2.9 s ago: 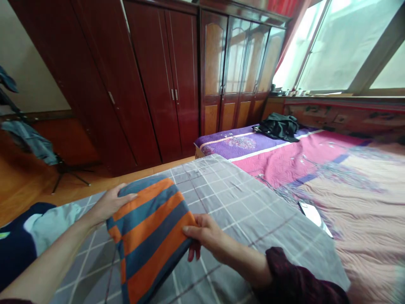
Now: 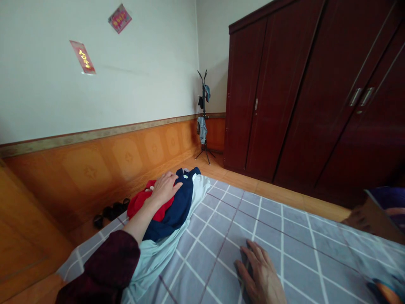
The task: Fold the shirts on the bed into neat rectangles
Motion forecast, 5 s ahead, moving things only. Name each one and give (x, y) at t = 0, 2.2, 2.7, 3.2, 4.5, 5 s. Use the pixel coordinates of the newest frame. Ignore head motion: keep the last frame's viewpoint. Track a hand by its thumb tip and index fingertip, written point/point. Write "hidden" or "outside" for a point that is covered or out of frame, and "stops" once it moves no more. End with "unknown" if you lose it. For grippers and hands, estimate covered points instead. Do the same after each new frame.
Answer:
navy polo shirt: (174, 207) (228, 246) (214, 244) (198, 275) hidden (308, 250)
right hand: (241, 262)/(241, 249) (257, 249)/(263, 273) (276, 251)/(279, 237) (247, 244)/(242, 235) unknown

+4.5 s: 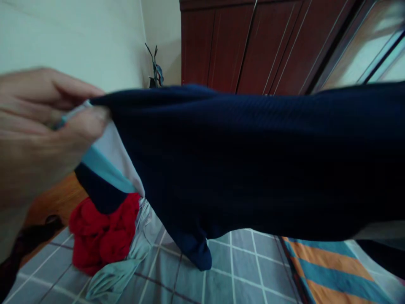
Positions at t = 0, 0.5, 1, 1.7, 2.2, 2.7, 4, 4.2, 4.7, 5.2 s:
navy polo shirt: hidden (242, 198) (228, 146) (215, 208) (208, 246) (207, 235) (209, 233) (210, 233) (207, 234) (205, 234)

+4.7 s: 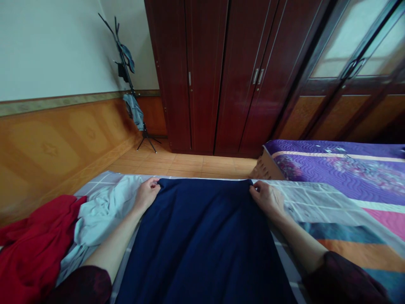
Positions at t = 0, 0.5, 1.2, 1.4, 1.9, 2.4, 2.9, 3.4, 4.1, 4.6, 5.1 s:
left hand: (158, 185)/(160, 180) (160, 184)/(158, 178) (163, 184)/(163, 176) (186, 204)/(185, 187) (191, 212)/(187, 191) (194, 211)/(191, 191) (157, 207)/(155, 193) outside/(169, 254) unknown
right hand: (252, 186)/(254, 189) (255, 186)/(257, 190) (224, 205)/(227, 187) (224, 206)/(231, 188) (216, 218)/(219, 195) (220, 208)/(227, 189) (223, 205)/(228, 189) (168, 284)/(173, 243) outside/(237, 280) outside outside

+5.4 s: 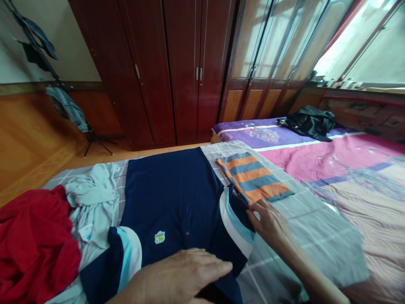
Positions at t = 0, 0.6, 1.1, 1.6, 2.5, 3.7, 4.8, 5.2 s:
left hand: outside/(238, 272) (232, 240)/(236, 217) (236, 240)/(232, 209) (242, 240)/(239, 214) (230, 224)/(230, 208) (205, 207)/(210, 202) (210, 207)/(213, 193) (207, 207)/(214, 197)
right hand: (249, 211)/(250, 212) (250, 209)/(249, 209) (256, 205)/(256, 198) (250, 203)/(252, 204) (225, 183)/(226, 185) (220, 233)/(210, 223) (245, 243)/(235, 228) (242, 254)/(240, 255)

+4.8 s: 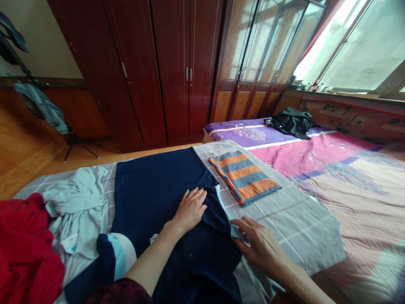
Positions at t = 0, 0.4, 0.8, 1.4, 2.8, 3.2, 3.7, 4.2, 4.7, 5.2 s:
navy polo shirt: (171, 220) (171, 220) (172, 219) (172, 217) hidden (185, 204) (182, 206) stops
left hand: (205, 205)/(208, 192) (202, 206)/(208, 195) (201, 201)/(207, 193) (222, 224)/(209, 195) unknown
right hand: (239, 238)/(230, 224) (238, 248)/(235, 249) (234, 236)/(230, 242) (215, 209)/(210, 194) (181, 277)/(157, 255) (180, 247)/(162, 231) (175, 237)/(161, 233) (178, 214)/(173, 220) (181, 210)/(172, 216) (180, 215)/(171, 221)

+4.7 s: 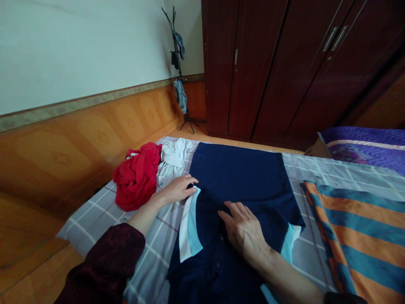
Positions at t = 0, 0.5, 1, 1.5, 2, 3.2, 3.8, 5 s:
navy polo shirt: (233, 213) (231, 213) (234, 214) (234, 208) (233, 206) (233, 206) (233, 206) (222, 231)
left hand: (195, 189)/(200, 184) (187, 187)/(187, 190) (193, 176)/(194, 178) (199, 150)/(196, 148) (207, 150)/(205, 146) (199, 180)/(200, 167) (197, 214)/(203, 191) (186, 269)/(186, 273)
right hand: (229, 218)/(219, 215) (226, 221)/(216, 218) (211, 241)/(206, 230) (208, 244)/(206, 225) (207, 226)/(206, 220) (214, 243)/(210, 225) (244, 198)/(251, 182) outside

